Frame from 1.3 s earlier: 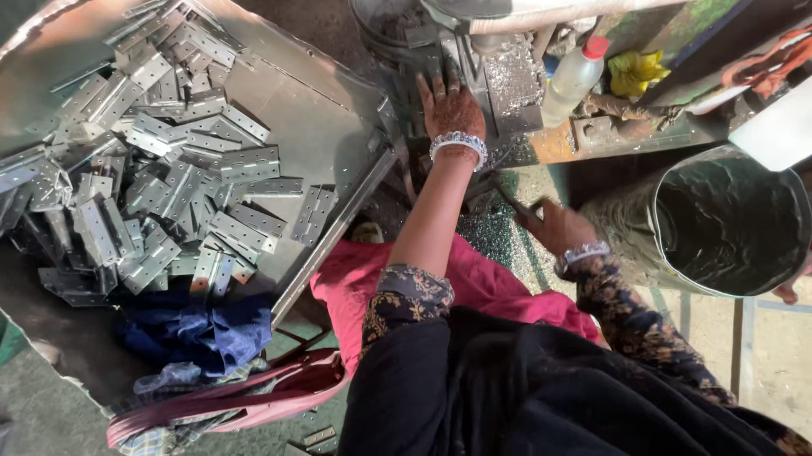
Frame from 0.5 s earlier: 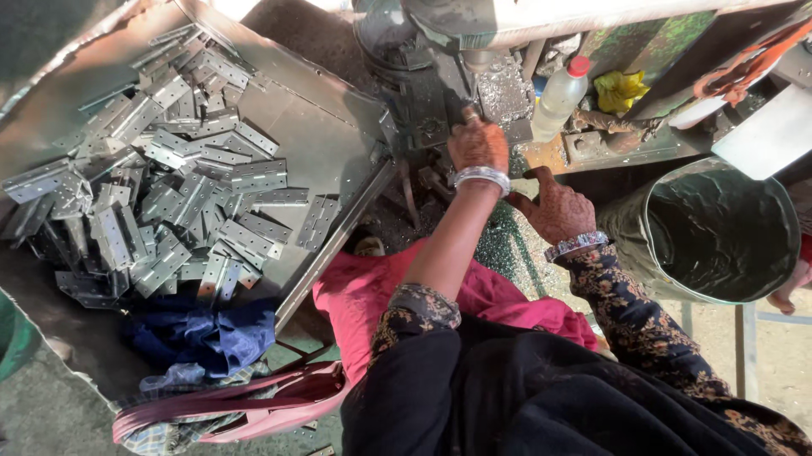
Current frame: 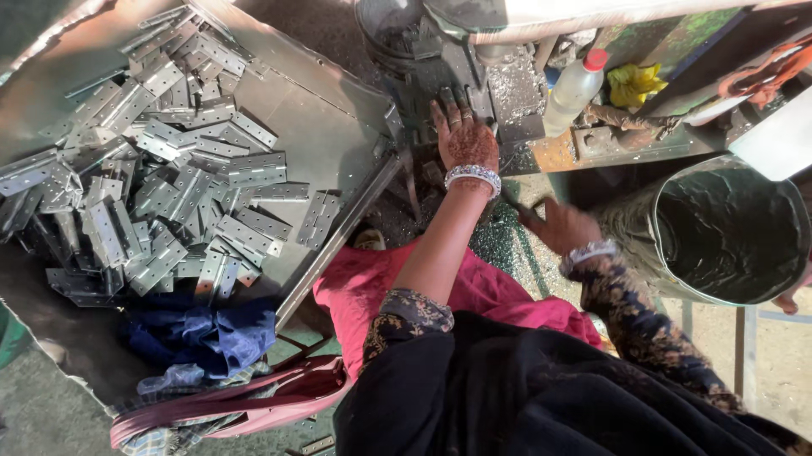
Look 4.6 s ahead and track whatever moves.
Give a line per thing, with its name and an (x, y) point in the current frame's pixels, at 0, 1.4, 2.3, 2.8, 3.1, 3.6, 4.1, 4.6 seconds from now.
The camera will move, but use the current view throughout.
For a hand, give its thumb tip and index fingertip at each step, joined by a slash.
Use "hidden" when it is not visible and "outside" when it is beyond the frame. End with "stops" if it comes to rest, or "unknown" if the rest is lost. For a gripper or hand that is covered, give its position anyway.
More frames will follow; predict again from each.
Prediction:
steel hinge: (473, 91) (463, 74) hidden hidden hidden hidden hidden hidden
steel hinge: hidden hidden (447, 134) (476, 119) (477, 108) (474, 101) (472, 104) (471, 92)
left hand: (488, 127)/(470, 111) (479, 115)/(469, 98) (439, 157)/(438, 140) (489, 152)/(473, 147) (486, 137)/(471, 114) (477, 135)/(471, 120) (473, 144)/(470, 125) (474, 135)/(468, 117)
right hand: (521, 221)/(542, 217) (519, 244)/(540, 237) (515, 214)/(535, 196) (509, 219)/(533, 198) (516, 244)/(539, 239) (517, 234)/(541, 227) (518, 235)/(544, 227) (521, 226)/(543, 222)

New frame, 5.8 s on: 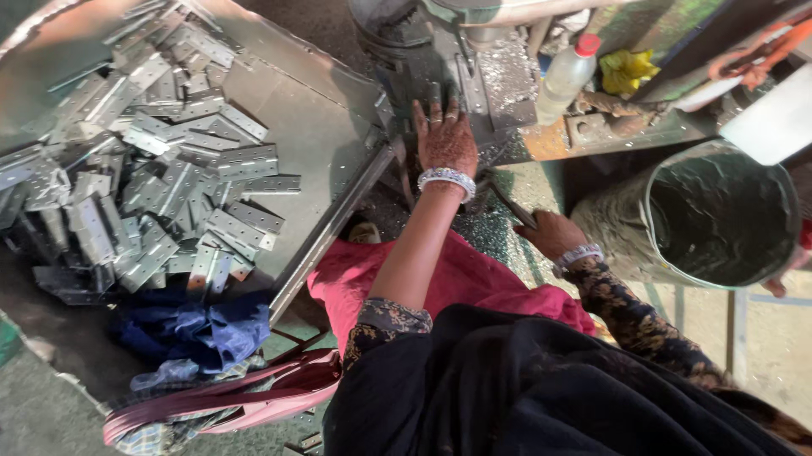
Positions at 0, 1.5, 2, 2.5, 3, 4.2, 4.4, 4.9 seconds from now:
bent metal lever handle: (511, 204) (506, 180) (510, 189) (510, 200) (512, 210) (498, 172) (494, 173) (500, 180)
steel hinge: (467, 86) (468, 109) (467, 89) (464, 75) (454, 57) hidden hidden hidden
steel hinge: (272, 185) (272, 185) (272, 185) (272, 185) (272, 185) (266, 121) (343, 132) (352, 137)
left hand: (462, 127)/(459, 109) (476, 138)/(463, 126) (479, 119)/(465, 109) (475, 106)/(458, 89) (478, 95)/(462, 79) (297, 131)/(268, 143) (342, 150)/(315, 138) (330, 172)/(300, 160)
right hand: (511, 221)/(536, 218) (507, 197)/(534, 190) (517, 215)/(539, 219) (519, 217)/(535, 225) (514, 229)/(530, 229) (533, 191)/(553, 188) (530, 194)/(551, 194) (524, 198)/(549, 197)

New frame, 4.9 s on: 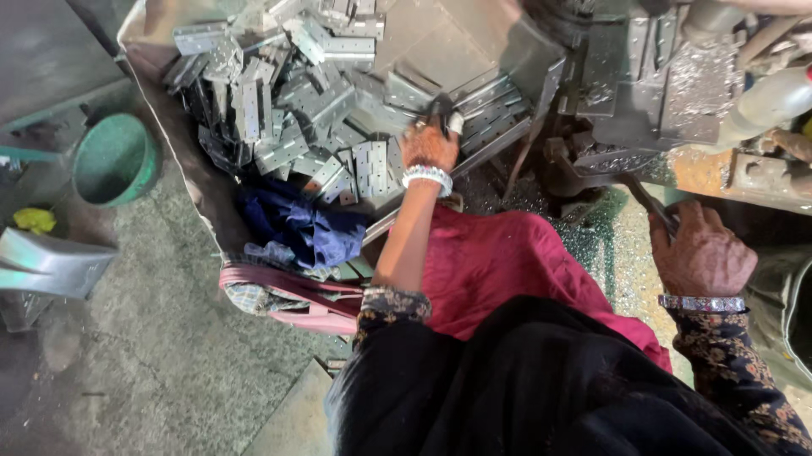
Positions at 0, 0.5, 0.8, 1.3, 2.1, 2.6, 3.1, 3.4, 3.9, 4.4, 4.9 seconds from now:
bent metal lever handle: (638, 191) (719, 204) (719, 204) (658, 183) (624, 232) (621, 229) (629, 214) (626, 225) (622, 225) (628, 209) (624, 210)
steel hinge: hidden (415, 133) (410, 139) (555, 142) (620, 111) (622, 104) (625, 85) (626, 84) (625, 67) (586, 150) (614, 129)
left hand: (453, 127)/(428, 106) (417, 167)/(405, 148) (405, 168)/(404, 158) (546, 146)/(538, 117) (618, 144)/(607, 130) (625, 133)/(611, 116) (613, 123)/(608, 105) (614, 124)/(610, 107) (618, 114)/(609, 100) (605, 179)/(599, 151) (618, 154)/(603, 131)
right hand: (654, 221)/(684, 229) (609, 376)/(579, 341) outside/(554, 393) (652, 197)/(661, 186) (612, 249)/(633, 257) (613, 247)/(632, 257) (618, 246)/(638, 259) (615, 247)/(636, 252) (618, 248)/(637, 255) (634, 235)/(648, 221) (631, 228)/(645, 227)

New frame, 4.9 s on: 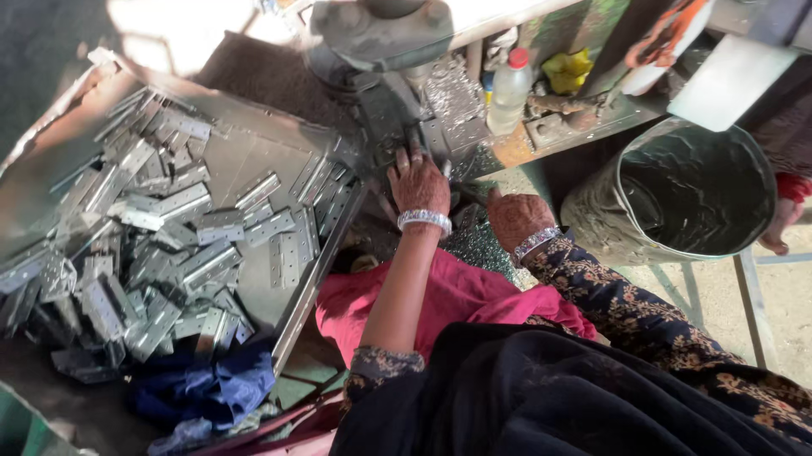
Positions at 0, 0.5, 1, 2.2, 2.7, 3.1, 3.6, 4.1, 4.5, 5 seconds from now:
bent metal lever handle: (475, 194) (485, 219) (485, 210) (462, 182) (481, 170) (477, 167) (482, 204) (485, 217) stops
steel hinge: (429, 139) (423, 129) (418, 110) hidden hidden hidden hidden hidden hidden hidden
steel hinge: (306, 233) (306, 233) (306, 233) (301, 215) (413, 229) (425, 145) (422, 127) (422, 129) (418, 119) (412, 108)
left hand: (443, 156)/(424, 145) (436, 147)/(417, 137) (430, 141)/(421, 133) (308, 216)/(304, 215) (417, 237)/(400, 227) (435, 172)/(435, 149) (434, 152)/(419, 134) (436, 167)/(427, 153) (433, 154)/(424, 146) (426, 143)/(419, 132)
right hand: (490, 205)/(502, 197) (491, 233)/(509, 229) (493, 228)/(513, 227) (478, 197)/(493, 183) (424, 246)/(417, 243) (477, 167)/(484, 162) (493, 226)/(512, 219) (492, 230)/(513, 229) stops

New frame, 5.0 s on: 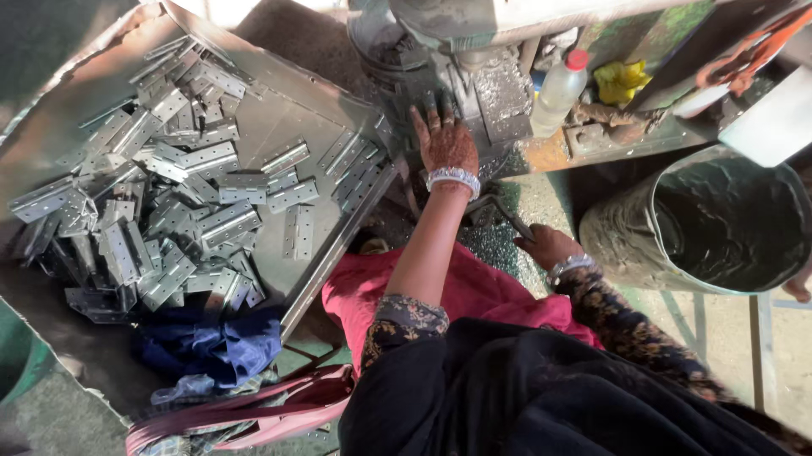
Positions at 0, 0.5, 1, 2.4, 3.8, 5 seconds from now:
bent metal lever handle: (510, 218) (509, 207) (514, 196) (511, 222) (508, 214) (514, 204)
steel hinge: (341, 153) (341, 153) (341, 153) (341, 153) (341, 153) (496, 163)
left hand: (464, 131)/(457, 118) (466, 127)/(457, 120) (489, 122)/(487, 115) (468, 136)/(458, 122) (438, 144)/(434, 122) (481, 183)/(472, 167)
right hand: (514, 232)/(534, 232) (522, 231)/(537, 225) (525, 204)/(534, 195) (513, 229)/(535, 231) (518, 228)/(534, 214) (509, 186)/(518, 166)

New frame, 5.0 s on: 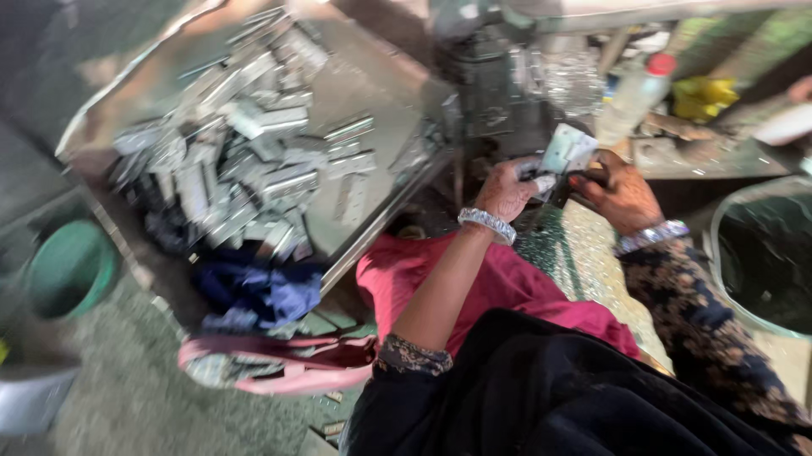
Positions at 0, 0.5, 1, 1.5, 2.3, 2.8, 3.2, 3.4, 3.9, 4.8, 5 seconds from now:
bent metal lever handle: (577, 181) (577, 181) (574, 197) (571, 193) (565, 204) (566, 225) (565, 223) (566, 205) (562, 196) (562, 188) (565, 224)
steel hinge: (563, 160) (548, 158) (529, 127) (528, 124) (529, 115) (530, 106) (528, 88) (527, 84) (528, 122) (532, 119) (532, 114)
left hand: (544, 177)/(537, 161) (542, 166)/(538, 153) (542, 154)/(533, 137) (543, 153)/(520, 138) (536, 150)/(519, 134) (534, 140)/(523, 118) (528, 127)/(523, 106) (526, 128)/(522, 121) (536, 155)/(524, 133) (540, 151)/(528, 142) (538, 146)/(527, 135)
right hand: (572, 186)/(584, 167) (587, 179)/(603, 171) (563, 205)/(589, 191) (555, 209)/(582, 188) (560, 232)/(582, 241) (559, 238)/(577, 244) (563, 240)/(583, 246) (565, 241)/(586, 244) (563, 230)/(590, 217) (557, 217)/(588, 201) (562, 244)/(586, 249)

